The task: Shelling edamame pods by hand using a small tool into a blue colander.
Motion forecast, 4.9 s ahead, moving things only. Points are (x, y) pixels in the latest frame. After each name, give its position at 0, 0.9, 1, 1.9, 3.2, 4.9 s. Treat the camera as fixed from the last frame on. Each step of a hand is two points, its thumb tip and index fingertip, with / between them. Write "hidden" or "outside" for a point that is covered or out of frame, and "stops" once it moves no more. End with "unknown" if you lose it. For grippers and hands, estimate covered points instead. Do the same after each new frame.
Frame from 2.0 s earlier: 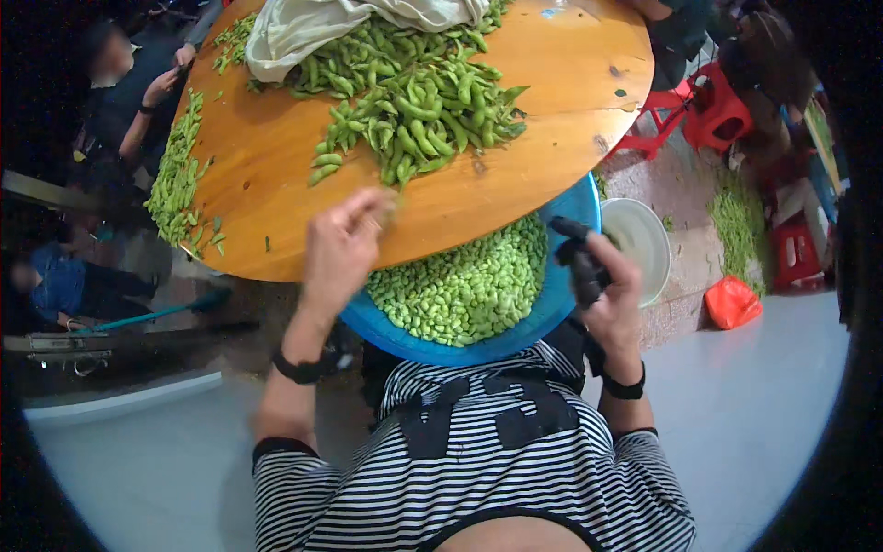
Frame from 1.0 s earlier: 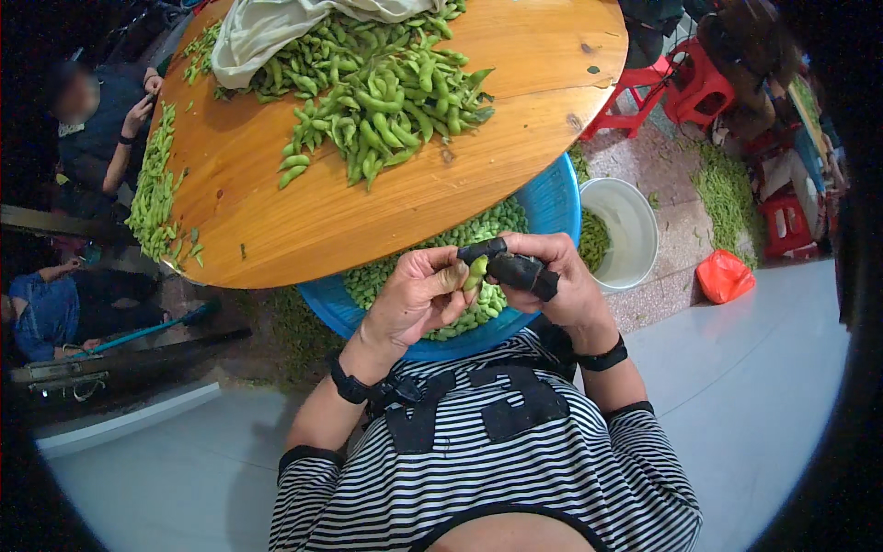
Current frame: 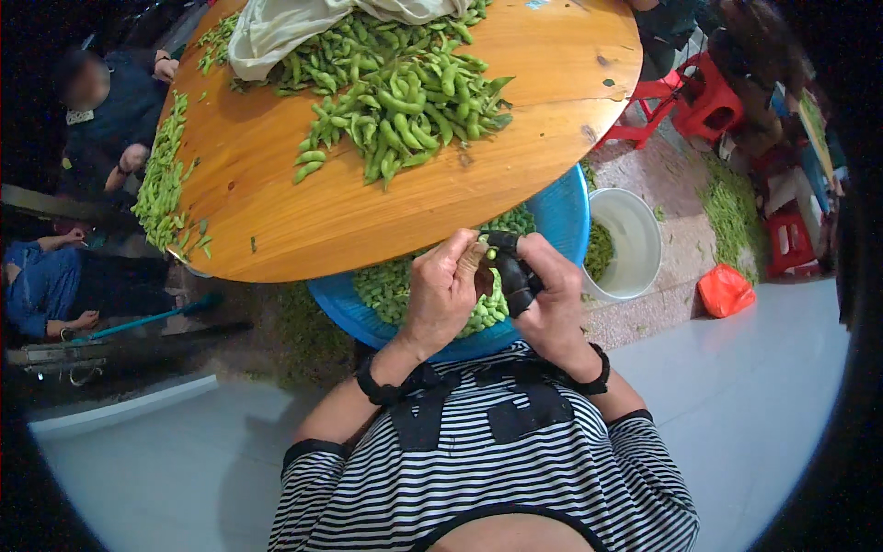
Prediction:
green edamame pod: (490, 255) (472, 261) (472, 260) hidden hidden hidden
green edamame pod: (306, 171) (306, 171) (306, 171) (307, 172) (502, 267) (484, 281)
left hand: (483, 242)/(482, 250) (477, 267)/(487, 246) (475, 271)/(486, 250) (307, 186)/(304, 174) (487, 269)/(479, 283) (483, 279)/(486, 267)
right hand: (514, 274)/(510, 257) (506, 294)/(509, 268) (504, 296)/(507, 272) (654, 249)/(659, 226) (518, 291)/(507, 272) (510, 304)/(500, 283)

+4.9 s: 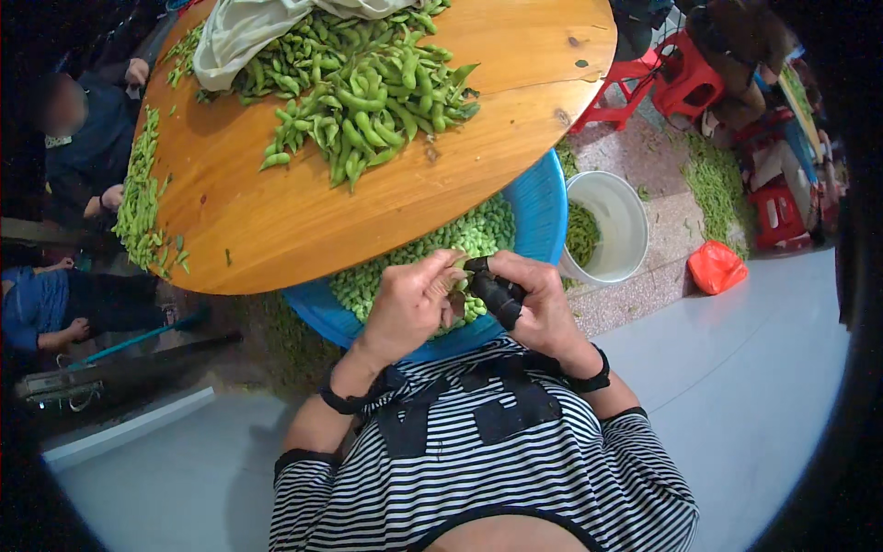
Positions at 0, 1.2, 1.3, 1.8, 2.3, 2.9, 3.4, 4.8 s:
green edamame pod: (462, 277) (466, 271) (461, 262) (499, 254) (498, 253) hidden hidden hidden
green edamame pod: (276, 160) (276, 160) (276, 160) (276, 160) (276, 160) (272, 163) (406, 260) (444, 265)
left hand: (462, 275)/(465, 263) (459, 287)/(461, 273) (454, 286)/(457, 271) (437, 271)/(436, 259) (460, 288)/(463, 280) (272, 170)/(271, 151) (400, 260)/(410, 253) (448, 266)/(454, 283)
right hand: (491, 299)/(479, 279) (493, 268)/(478, 260) (489, 267)/(476, 260) (510, 255)/(497, 233) (527, 251)/(525, 229) (652, 213)/(654, 192) (486, 272)/(474, 237) (480, 288)/(476, 260)

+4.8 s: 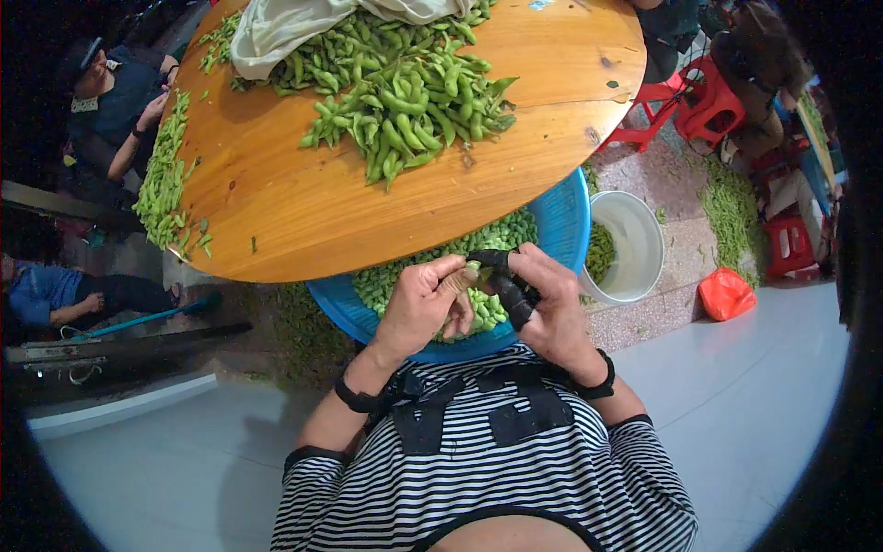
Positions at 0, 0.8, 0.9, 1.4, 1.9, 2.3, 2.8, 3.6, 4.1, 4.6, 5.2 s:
green edamame pod: (472, 269) (467, 264) (466, 264) (566, 232) hidden hidden hidden hidden hidden hidden hidden
green edamame pod: hidden hidden hidden (305, 141) (305, 141) (300, 161) (474, 240) (492, 263) (487, 270) (488, 265) (612, 231)
left hand: (475, 271)/(478, 289) (463, 267)/(480, 258) (466, 268)/(483, 258) (483, 303)/(495, 294) (295, 149)/(296, 137) (292, 162)/(288, 157) (459, 250)/(451, 240) (486, 272)/(467, 253) (488, 281)/(481, 248) (473, 279)/(481, 243) (448, 304)/(461, 278)
right hand: (504, 295)/(502, 268) (494, 296)/(494, 269) (495, 296)/(493, 268) (593, 256)/(597, 232) (648, 240)/(648, 210) (629, 232)/(627, 210) (500, 278)/(490, 250) (513, 276)/(495, 266) (507, 303)/(498, 281) (504, 282)/(509, 279) (624, 262)/(625, 230)

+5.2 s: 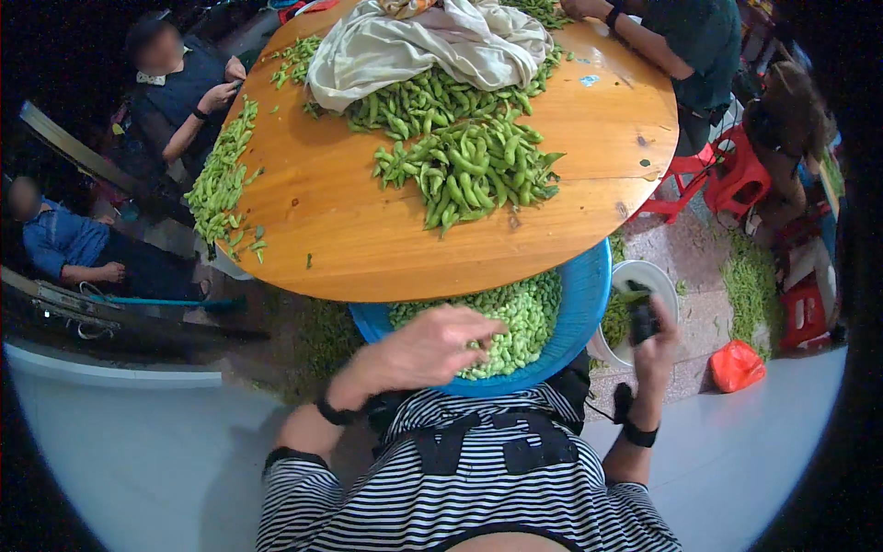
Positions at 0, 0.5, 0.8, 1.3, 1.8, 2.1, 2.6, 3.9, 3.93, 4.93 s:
green edamame pod: hidden hidden (359, 177) (505, 287) (518, 311) (521, 329) (511, 317) (507, 313) (506, 313) (502, 305)
left hand: (476, 343)/(492, 322) (370, 167)/(382, 158) (355, 180)/(359, 171) (496, 295)/(492, 289) (509, 320)/(502, 313) (507, 329)/(511, 316) (508, 326)/(501, 317) (511, 322)/(496, 325) (510, 322)/(496, 325) (502, 307)/(518, 312)
right hand: (636, 325)/(639, 296) (664, 331)/(666, 295) (660, 320)/(661, 296) (534, 320)/(528, 286) (535, 329)/(535, 313) (537, 341)/(531, 329) (532, 337)/(531, 313) (520, 330)/(519, 321) (519, 331)/(518, 323) (511, 335)/(526, 311)

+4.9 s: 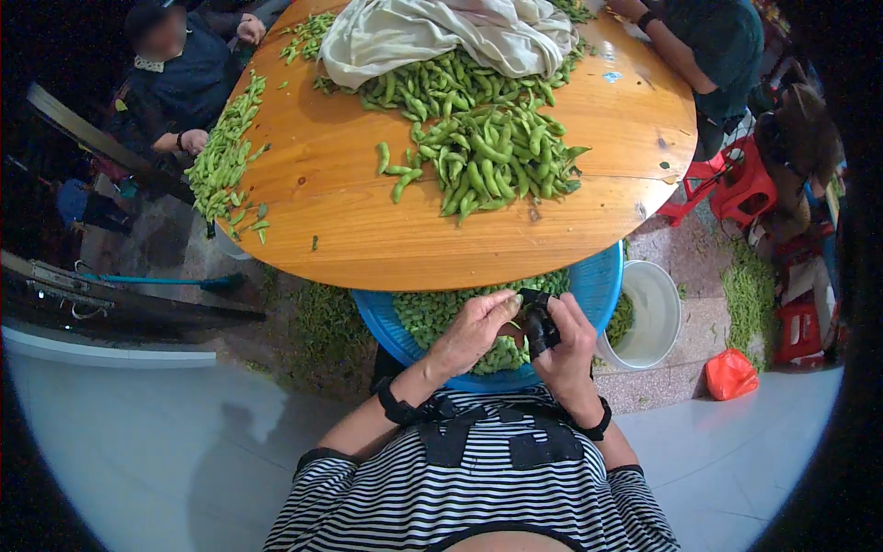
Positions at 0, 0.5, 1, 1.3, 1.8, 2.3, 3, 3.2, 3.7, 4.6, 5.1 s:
green edamame pod: (517, 299) (520, 304) (516, 312) (625, 289) hidden hidden hidden hidden hidden hidden hidden
green edamame pod: (382, 157) (382, 157) (382, 157) (382, 157) (384, 151) (520, 297) (538, 315) (538, 331) (526, 318) (514, 308) (508, 308)
left hand: (517, 302)/(532, 307) (518, 316)/(525, 316) (512, 313)/(520, 304) (513, 347)/(516, 340) (382, 154)/(368, 153) (507, 312)/(504, 299) (524, 330)/(509, 304) (520, 335)/(521, 308) (527, 324)/(528, 304) (507, 313)/(530, 296) (500, 315)/(525, 287)
right hand: (525, 331)/(542, 308) (541, 321)/(539, 301) (536, 320)/(534, 300) (637, 308)/(642, 286) (678, 311)/(686, 285) (556, 328)/(548, 294) (549, 332)/(539, 320) (549, 350)/(543, 337) (545, 349)/(547, 331) (524, 349)/(527, 314) (521, 343)/(525, 312)

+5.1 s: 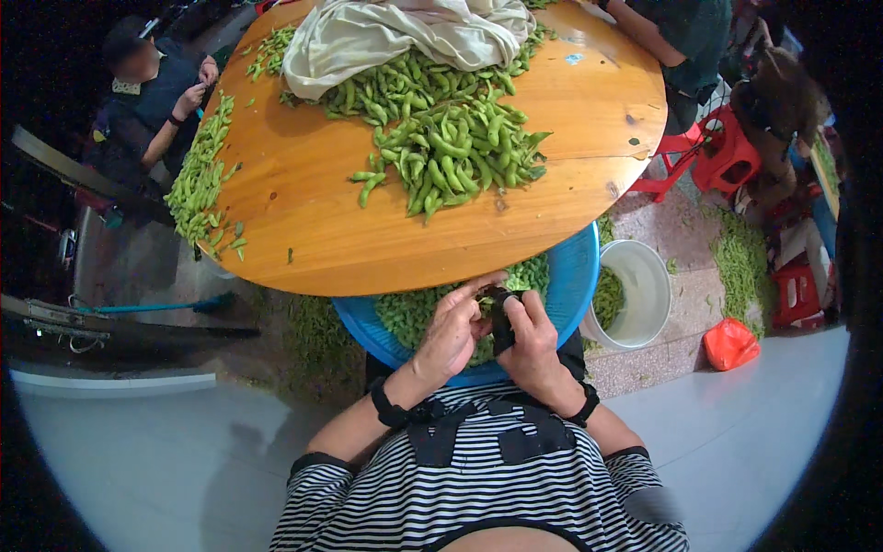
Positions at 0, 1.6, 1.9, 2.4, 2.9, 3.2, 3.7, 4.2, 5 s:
green edamame pod: (486, 301) (506, 301) (493, 298) (503, 297) (646, 253) hidden hidden hidden hidden
green edamame pod: (367, 190) (367, 190) (367, 190) (367, 190) (367, 190) (370, 192) (493, 287) (511, 305) (502, 337)
left hand: (479, 309)/(502, 278) (488, 302)/(500, 286) (495, 306)/(505, 294) (488, 310)/(502, 300) (420, 288)/(426, 278) (366, 192)/(362, 182) (480, 299)/(482, 297) (498, 313)/(495, 312) (511, 324)/(501, 326)
right hand: (504, 334)/(503, 303) (518, 317)/(521, 296) (511, 330)/(520, 299) (524, 311)/(523, 297) (669, 290)/(680, 260) (650, 305)/(658, 266) (522, 321)/(512, 294) (522, 320)/(521, 306) (523, 352)/(523, 339)

